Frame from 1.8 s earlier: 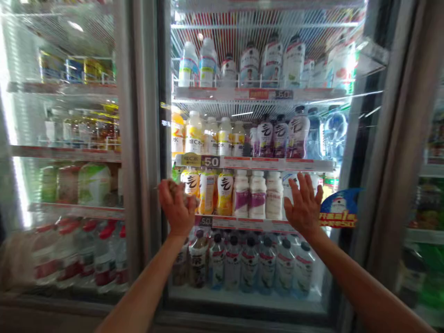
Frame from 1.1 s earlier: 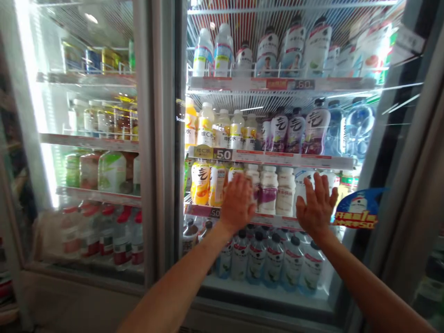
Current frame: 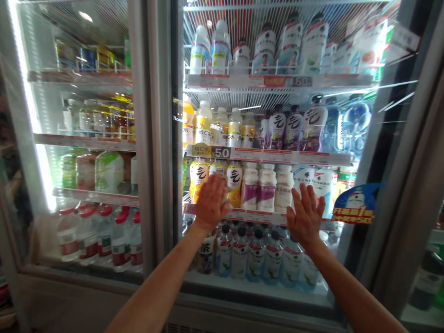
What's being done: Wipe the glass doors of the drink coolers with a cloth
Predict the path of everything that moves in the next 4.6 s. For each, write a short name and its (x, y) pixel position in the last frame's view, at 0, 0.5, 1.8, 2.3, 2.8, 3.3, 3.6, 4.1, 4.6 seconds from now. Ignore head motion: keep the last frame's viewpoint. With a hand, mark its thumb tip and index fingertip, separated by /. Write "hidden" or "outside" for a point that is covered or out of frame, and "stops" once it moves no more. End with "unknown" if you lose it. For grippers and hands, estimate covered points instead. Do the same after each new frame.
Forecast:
small beige cloth: (219, 183) (233, 176) (255, 195) (232, 199) (223, 212) (215, 209) (233, 186) (230, 172) (253, 171)
left hand: (228, 200)/(225, 180) (238, 193)/(243, 173) (252, 211)/(263, 193) (235, 219)/(240, 201) (229, 230)/(230, 213) (224, 223)/(220, 205) (244, 207)/(239, 187) (237, 187)/(230, 166) (251, 190)/(261, 169)

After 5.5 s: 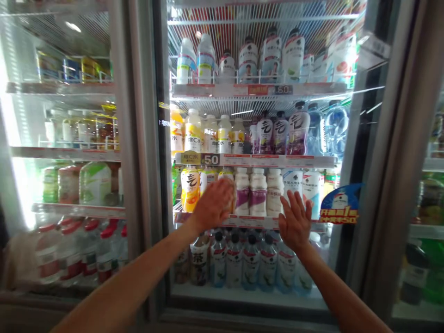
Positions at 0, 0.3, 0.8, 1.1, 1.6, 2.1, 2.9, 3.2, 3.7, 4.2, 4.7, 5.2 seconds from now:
small beige cloth: (226, 188) (189, 165) (182, 184) (191, 187) (230, 177) (282, 173) (251, 196) (349, 213) (344, 233) (337, 232) (329, 199) (319, 187)
left hand: (225, 208)/(232, 191) (202, 183)/(194, 161) (192, 204)/(185, 185) (197, 206)/(194, 187) (230, 191)/(227, 170) (206, 193)/(201, 176) (207, 198)/(201, 180) (206, 213)/(202, 198) (209, 215)/(202, 199) (203, 222)/(200, 208) stops
right hand: (281, 214)/(282, 198) (281, 213)/(282, 197) (281, 214)/(283, 197) (280, 213)/(282, 198) (266, 213)/(266, 195) (273, 190)/(273, 172) (250, 213)/(243, 197) (322, 219)/(341, 205) (318, 235)/(337, 224) (311, 236)/(330, 225) (305, 208)/(320, 193) (299, 198)/(311, 181)

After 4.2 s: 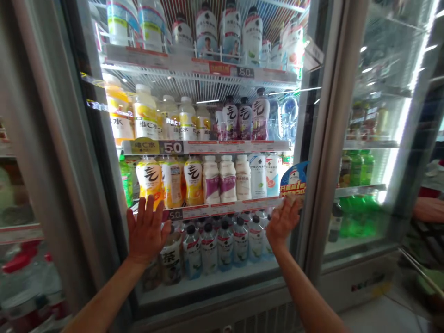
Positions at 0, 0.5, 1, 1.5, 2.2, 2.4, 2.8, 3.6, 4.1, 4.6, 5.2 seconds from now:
small beige cloth: (293, 203) (287, 177) (279, 168) (254, 161) (233, 176) (287, 152) (300, 143) (250, 129) (185, 110) (138, 204) (208, 199)
left hand: (170, 220)/(162, 205) (170, 220)/(162, 204) (171, 220)/(163, 204) (170, 220)/(162, 204) (168, 219)/(162, 204) (168, 222)/(162, 206) (148, 179)/(128, 156) (147, 185)/(130, 162) (125, 195)/(117, 169) (113, 223)/(106, 201) (156, 225)/(146, 210)
right hand: (274, 212)/(288, 200) (269, 188)/(279, 173) (263, 180)/(272, 163) (242, 179)/(245, 160) (231, 193)/(223, 179) (271, 164)/(281, 146) (282, 151)/(291, 136) (241, 149)/(238, 129) (180, 140)/(166, 117) (148, 230)/(125, 224) (209, 222)/(199, 211)

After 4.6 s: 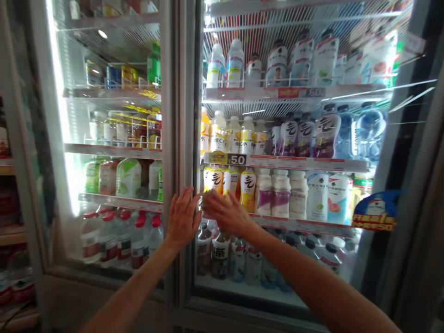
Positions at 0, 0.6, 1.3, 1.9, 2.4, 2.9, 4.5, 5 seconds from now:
small beige cloth: (210, 199) (265, 207) (281, 214) (320, 194) (336, 218) (348, 210) hidden (289, 162)
left hand: (198, 210)/(200, 193) (220, 219)/(218, 205) (237, 216)/(237, 201) (246, 213)/(248, 199) (246, 214)/(248, 199) (244, 213)/(249, 199) (248, 193)/(243, 175) (292, 176)/(291, 160)
right hand: (215, 222)/(202, 212) (264, 229)/(255, 217) (280, 235)/(272, 222) (307, 217)/(306, 200) (324, 230)/(323, 214) (336, 217)/(336, 201) unknown

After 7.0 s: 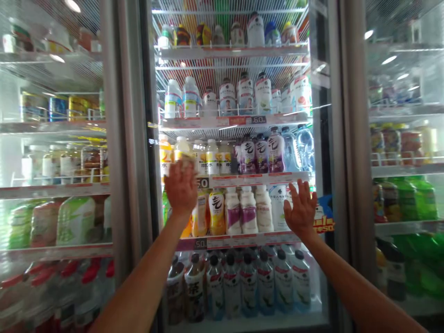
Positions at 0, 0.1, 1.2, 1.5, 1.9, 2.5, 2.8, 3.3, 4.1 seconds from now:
small beige cloth: (185, 167) (166, 163) (173, 169) (198, 165) (226, 168) (173, 154) (227, 163) (286, 160) (234, 188)
left hand: (202, 179)/(199, 166) (195, 174)/(188, 160) (196, 178)/(185, 163) (208, 180)/(206, 163) (225, 180)/(227, 163) (198, 166)/(190, 150) (230, 181)/(227, 160) (202, 198)/(193, 177) (203, 198)/(194, 177)
right hand: (286, 200)/(291, 184) (286, 201)/(291, 184) (276, 195)/(287, 179) (270, 200)/(275, 182) (269, 200)/(275, 183) (269, 201)/(276, 185) (252, 193)/(249, 174) (278, 170)/(278, 157) (243, 202)/(235, 188)

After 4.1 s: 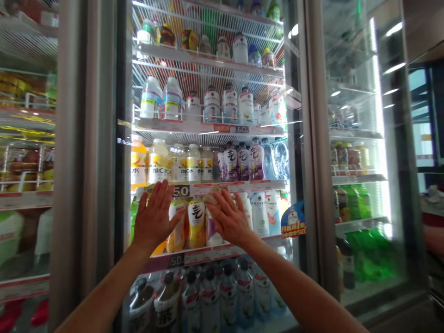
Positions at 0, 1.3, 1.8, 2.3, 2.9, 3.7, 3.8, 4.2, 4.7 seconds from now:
small beige cloth: (217, 197) (231, 209) (216, 220) (239, 221) (285, 185) (118, 193) (108, 200) (14, 2) outside
right hand: (226, 212)/(219, 197) (235, 226)/(231, 210) (226, 234)/(218, 219) (242, 240)/(236, 225) (266, 195)/(271, 181) (128, 215)/(112, 208) (111, 211)/(105, 212) (1, 29)/outside outside

